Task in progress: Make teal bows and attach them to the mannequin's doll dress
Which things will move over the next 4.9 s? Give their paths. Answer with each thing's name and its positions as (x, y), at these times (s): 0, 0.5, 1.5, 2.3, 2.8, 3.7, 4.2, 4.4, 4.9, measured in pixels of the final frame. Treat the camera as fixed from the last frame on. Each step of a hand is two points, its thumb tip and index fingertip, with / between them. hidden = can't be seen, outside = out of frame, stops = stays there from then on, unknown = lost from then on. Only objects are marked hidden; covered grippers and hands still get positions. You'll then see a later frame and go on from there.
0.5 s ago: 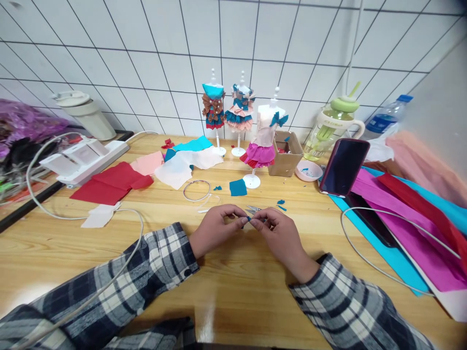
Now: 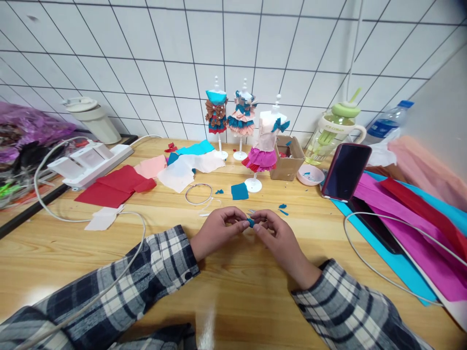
teal paper bow piece: (251, 223) (251, 220) (249, 224) (250, 228) (249, 221) (248, 216) (244, 215) (245, 215) (248, 231)
left hand: (251, 225)/(247, 224) (250, 221)/(248, 221) (245, 222)/(243, 225) (248, 224)/(247, 224) (251, 220)/(244, 223) (248, 215)/(246, 216) (248, 215)/(245, 218) (244, 213)/(242, 198) (245, 231)/(248, 230)
right hand: (254, 226)/(253, 222) (256, 223)/(257, 225) (252, 231)/(251, 234) (255, 232)/(252, 235) (244, 237)/(256, 213) (254, 222)/(251, 217) (251, 225)/(249, 220) (256, 222)/(253, 221) (255, 229)/(252, 225)

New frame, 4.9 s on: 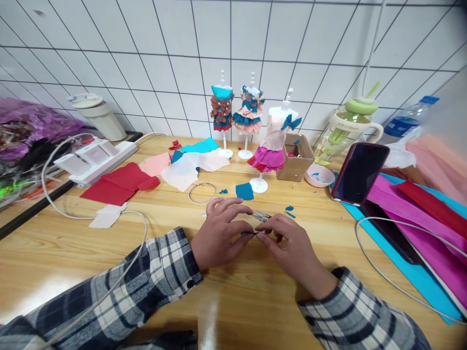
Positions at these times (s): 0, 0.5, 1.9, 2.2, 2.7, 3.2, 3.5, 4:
teal paper bow piece: (253, 233) (250, 219) (256, 226) (256, 227) (256, 227) (254, 238) (258, 255) (257, 235)
black thread snips: (263, 217) (276, 206) (262, 227) (261, 228) (261, 227) (273, 235) (275, 235) (282, 231)
left hand: (250, 234)/(253, 233) (248, 221)/(248, 222) (253, 228)/(252, 227) (252, 228)/(252, 228) (253, 229)/(253, 228) (253, 244)/(259, 245) (252, 260)/(260, 271) (261, 241)/(257, 235)
right hand: (261, 232)/(258, 227) (282, 214)/(281, 213) (261, 232)/(258, 236) (260, 232)/(258, 237) (260, 232)/(261, 241) (261, 226)/(254, 240) (261, 252)/(253, 251) (259, 234)/(261, 235)

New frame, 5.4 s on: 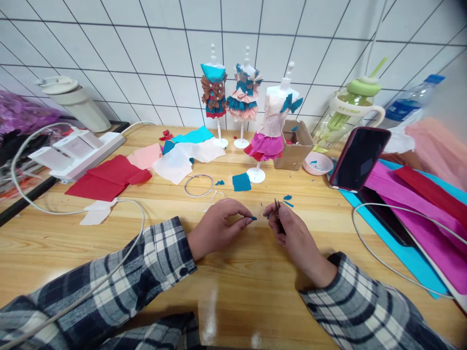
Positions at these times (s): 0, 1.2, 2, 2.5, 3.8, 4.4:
teal paper bow piece: (253, 218) (255, 221) (249, 213) (254, 218) (241, 204) (241, 211)
black thread snips: (279, 219) (259, 225) (306, 198) (312, 206) stops
left hand: (251, 220)/(252, 220) (251, 222)/(253, 223) (249, 215)/(249, 208) (253, 220)/(249, 206) (244, 209)/(242, 203) (244, 208)/(239, 207)
right hand: (275, 210)/(265, 216) (257, 225)/(258, 236) (298, 199)/(303, 197) (269, 216)/(263, 211) (243, 206)/(243, 206) (246, 211)/(248, 213)

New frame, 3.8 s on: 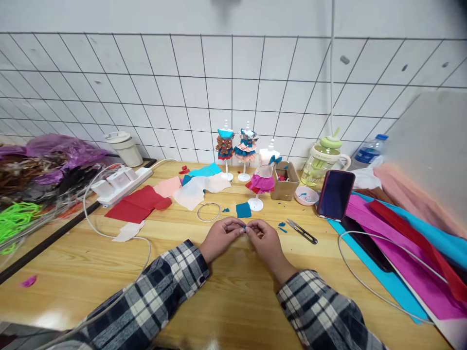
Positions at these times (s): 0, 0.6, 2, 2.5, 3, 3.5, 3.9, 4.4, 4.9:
left hand: (247, 232)/(246, 228) (247, 231)/(243, 231) (248, 235)/(245, 236) (247, 237)/(243, 236) (246, 238)/(243, 239) (245, 240)/(243, 241) (248, 238)/(245, 239) (248, 240)/(244, 241) (247, 236)/(245, 237)
right hand: (247, 230)/(246, 231) (249, 235)/(250, 237) (248, 237)/(247, 234) (249, 237)/(250, 238) (250, 236)/(252, 239) (249, 239)/(250, 241) (250, 236)/(252, 240) (249, 237)/(250, 238) (250, 236)/(247, 239)

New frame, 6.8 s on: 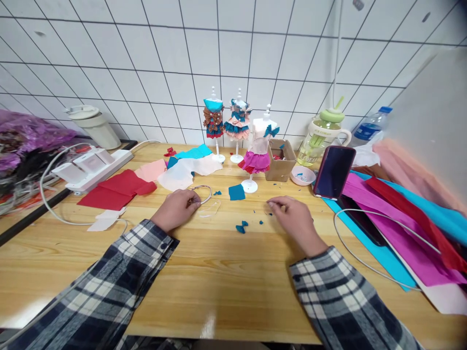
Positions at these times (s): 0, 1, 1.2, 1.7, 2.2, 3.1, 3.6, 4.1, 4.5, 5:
black thread snips: (299, 212) (299, 212) (299, 212) (299, 212) (299, 212) (299, 212) (299, 212) (293, 208) (269, 210) (246, 224)
thin white tape roll: (201, 194) (228, 198) (229, 208) (223, 210) (222, 214) (236, 224) (230, 223) (229, 218) (227, 213) (234, 217)
left hand: (200, 203)/(199, 205) (225, 216)/(231, 214) (237, 224)/(243, 215) (228, 212)/(232, 202) (238, 223)/(225, 194) (240, 238)/(252, 221) (237, 231)/(238, 237) (230, 221)/(235, 225) (228, 217)/(236, 212) (234, 224)/(242, 214)
right hand: (271, 204)/(267, 205) (247, 216)/(241, 215) (241, 224)/(241, 221) (239, 229)/(241, 238) (245, 229)/(246, 229) (245, 231)/(243, 231) (250, 227)/(250, 231) (295, 207)/(300, 210) (268, 211)/(267, 204) (250, 224)/(249, 240)

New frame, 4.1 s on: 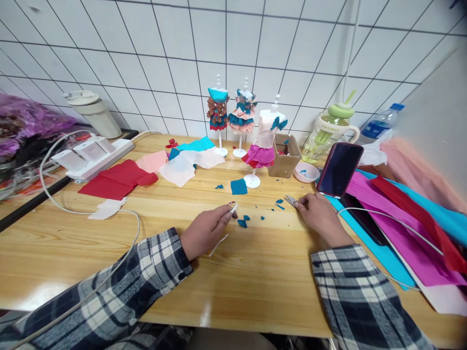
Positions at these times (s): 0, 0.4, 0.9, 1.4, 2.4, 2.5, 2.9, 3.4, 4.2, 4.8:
black thread snips: (296, 204) (273, 205) (250, 218) (249, 220) (280, 209) (288, 207) (302, 206) (305, 211) stops
thin white tape roll: (231, 211) (230, 206) (236, 211) (239, 213) (202, 188) (198, 186) stops
narrow teal paper strip: (280, 206) (280, 206) (280, 206) (280, 206) (280, 206) (280, 206) (280, 206) (280, 206) (273, 207) (247, 220)
left hand: (232, 215)/(237, 219) (231, 210)/(238, 206) (236, 218)/(245, 208) (239, 221)/(246, 212) (210, 194)/(209, 194) (207, 192)/(206, 187) (243, 217)/(236, 216) (237, 223)/(236, 221) (243, 222)/(241, 219) (250, 222)/(246, 217)
right hand: (298, 203)/(302, 206) (271, 206)/(270, 199) (252, 218)/(251, 234) (251, 220)/(248, 235) (273, 213)/(276, 209) (284, 211)/(287, 208) (294, 211)/(298, 208) (290, 207)/(288, 203) (278, 207)/(274, 207) (250, 222)/(247, 222)

